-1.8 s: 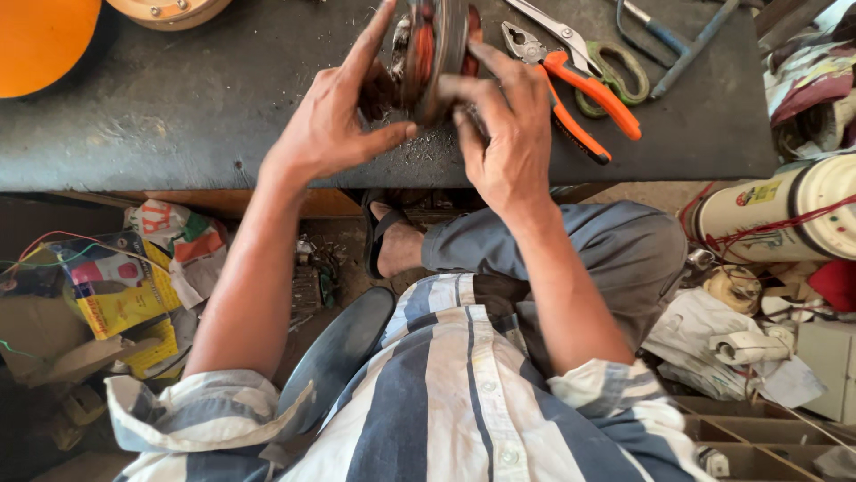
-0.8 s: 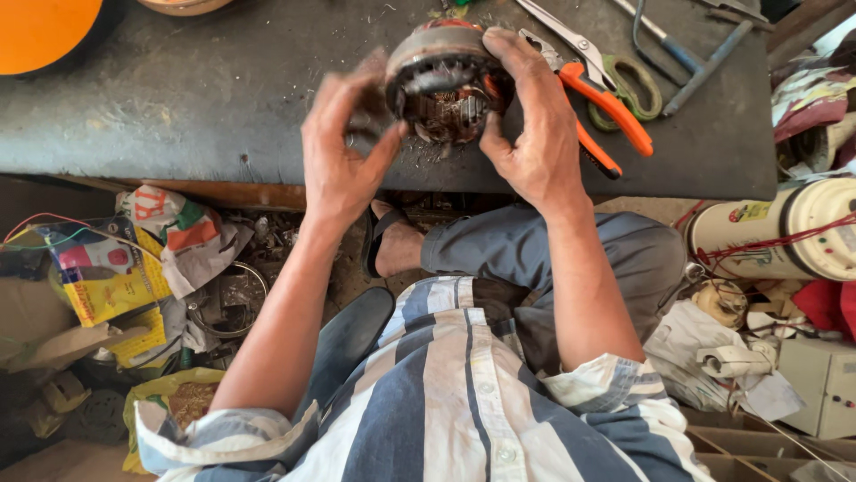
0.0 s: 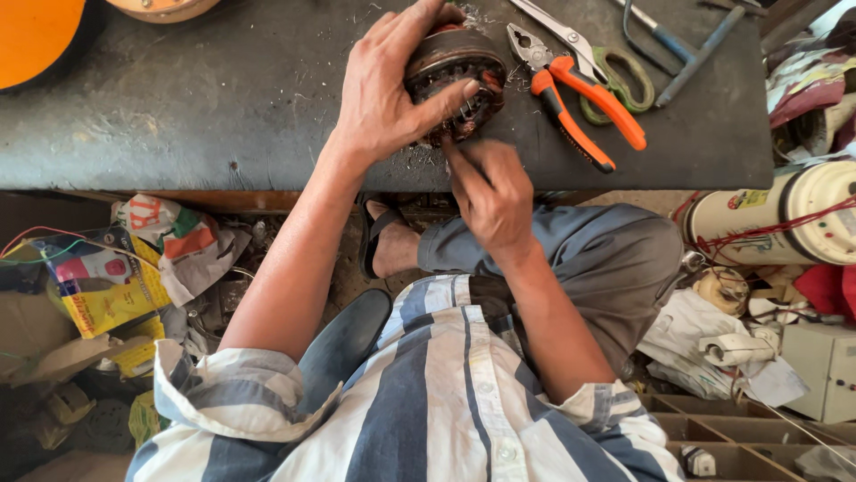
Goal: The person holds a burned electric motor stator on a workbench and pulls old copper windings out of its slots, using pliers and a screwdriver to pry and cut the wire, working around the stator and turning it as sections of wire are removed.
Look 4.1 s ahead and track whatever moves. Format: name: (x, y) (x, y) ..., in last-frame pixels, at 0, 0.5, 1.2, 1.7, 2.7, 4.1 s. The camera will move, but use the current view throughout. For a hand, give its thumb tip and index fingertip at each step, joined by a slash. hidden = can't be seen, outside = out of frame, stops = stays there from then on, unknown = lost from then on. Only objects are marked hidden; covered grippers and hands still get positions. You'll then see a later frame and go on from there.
burned motor stator with copper windings: (453, 80) (460, 90) (465, 86) (465, 93) (469, 94) (456, 83)
orange-handled pliers: (564, 88) (565, 89) (551, 227) (468, 208) (472, 204) (575, 156)
left hand: (473, 88)/(449, 8) (470, 76)/(457, 3) (480, 62)/(471, 17) (487, 99)/outside (492, 92)/outside (475, 74)/outside
right hand: (454, 174)/(447, 142) (550, 148)/(578, 107) (550, 287)/(543, 269) (503, 265)/(441, 216) (485, 266)/(469, 237) (585, 227)/(553, 189)

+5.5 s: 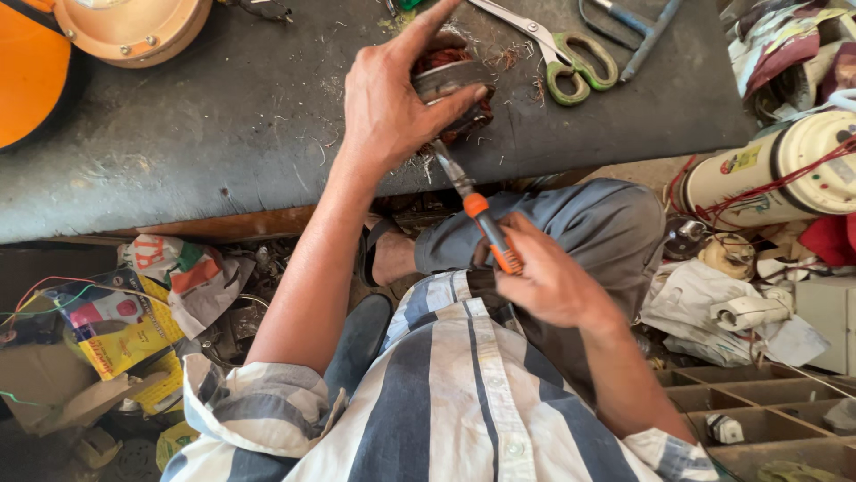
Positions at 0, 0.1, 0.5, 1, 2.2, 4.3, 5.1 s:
burned motor stator with copper windings: (447, 91) (446, 88) (440, 88) (466, 91) (461, 90) (392, 84) (385, 88)
orange-handled pliers: (481, 217) (473, 220) (466, 221) (496, 201) (469, 205) (525, 64) (525, 64)
green-handled screwdriver: hidden (411, 1) (411, 1) hidden hidden hidden (460, 157)
left hand: (478, 88)/outside (475, 87)/outside (466, 81)/outside (498, 105)/(488, 3) (490, 85)/(461, 32) (400, 93)/outside (384, 87)/outside
right hand: (499, 279)/(486, 258) (493, 279)/(489, 257) (486, 279)/(474, 235) (520, 250)/(500, 186) (478, 254)/(463, 238) outside (480, 183)/(537, 169)

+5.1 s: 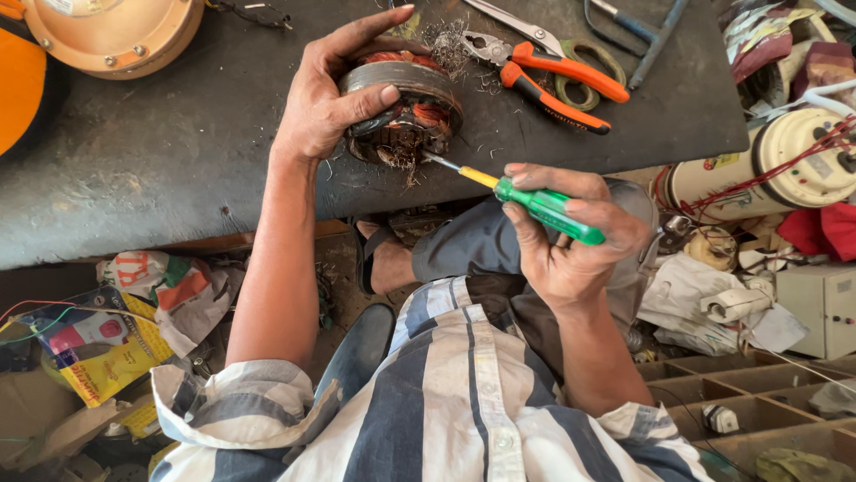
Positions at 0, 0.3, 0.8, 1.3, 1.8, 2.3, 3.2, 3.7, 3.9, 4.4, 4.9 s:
burned motor stator with copper windings: (400, 104) (401, 104) (401, 105) (404, 103) (394, 107) (401, 108) (404, 106) (390, 96) (383, 93) (416, 98) (426, 104)
green-handled screwdriver: (515, 194) (515, 180) (479, 206) (521, 173) (509, 189) (514, 180) (483, 220) (483, 171) (478, 160) (488, 175) (476, 160)
left hand: (402, 105)/(401, 12) (403, 108)/(399, 17) (407, 105)/(401, 17) (405, 105)/(392, 11) (378, 97)/(373, 25) (388, 99)/(385, 31) (396, 96)/(387, 28) (372, 64)/(365, 0) (361, 70)/outside (431, 70)/(424, 28) (433, 55)/(429, 30)
right hand: (507, 204)/(574, 194) (497, 186)/(576, 170) (454, 220)/(491, 229) (507, 175)/(578, 172) (501, 205)/(568, 213) (516, 187)/(579, 193) (503, 251)/(506, 235) (486, 190)/(503, 175) (486, 177)/(500, 160) (502, 198)/(510, 174) (476, 174)/(485, 152)

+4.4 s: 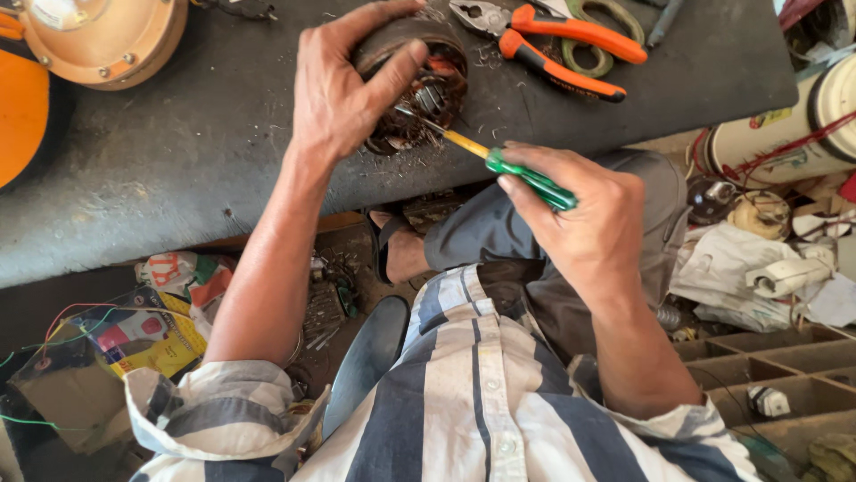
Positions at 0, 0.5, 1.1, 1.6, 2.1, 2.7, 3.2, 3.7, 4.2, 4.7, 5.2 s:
burned motor stator with copper windings: (409, 80) (420, 86) (421, 86) (392, 69) (377, 73) (409, 82) (421, 88) (415, 86) (424, 91) stops
orange-handled pliers: (539, 39) (539, 39) (539, 39) (539, 39) (539, 39) (539, 39) (539, 39) (539, 39) (539, 40) (598, 142) (468, 216)
green-handled screwdriver: (495, 158) (479, 144) (496, 179) (484, 163) (457, 177) (578, 127) (486, 109) stops
left hand: (421, 48)/(412, 1) (421, 30)/(418, 2) (427, 56)/(434, 13) (402, 21)/(394, 6) (356, 19)/outside (425, 51)/(424, 16) (448, 57)/(438, 17) (443, 42)/(429, 12) (452, 38)/(436, 11) (446, 37)/(432, 11) (445, 51)/(440, 18)
right hand: (509, 184)/(516, 157) (475, 161)/(484, 136) (513, 200)/(510, 173) (495, 185)/(503, 152) (471, 189)/(472, 160) (585, 150)/(600, 118) (428, 171)/(420, 134) (446, 181)/(428, 144) (550, 83)/(568, 19) (599, 206)/(596, 192) (533, 268)/(449, 225)

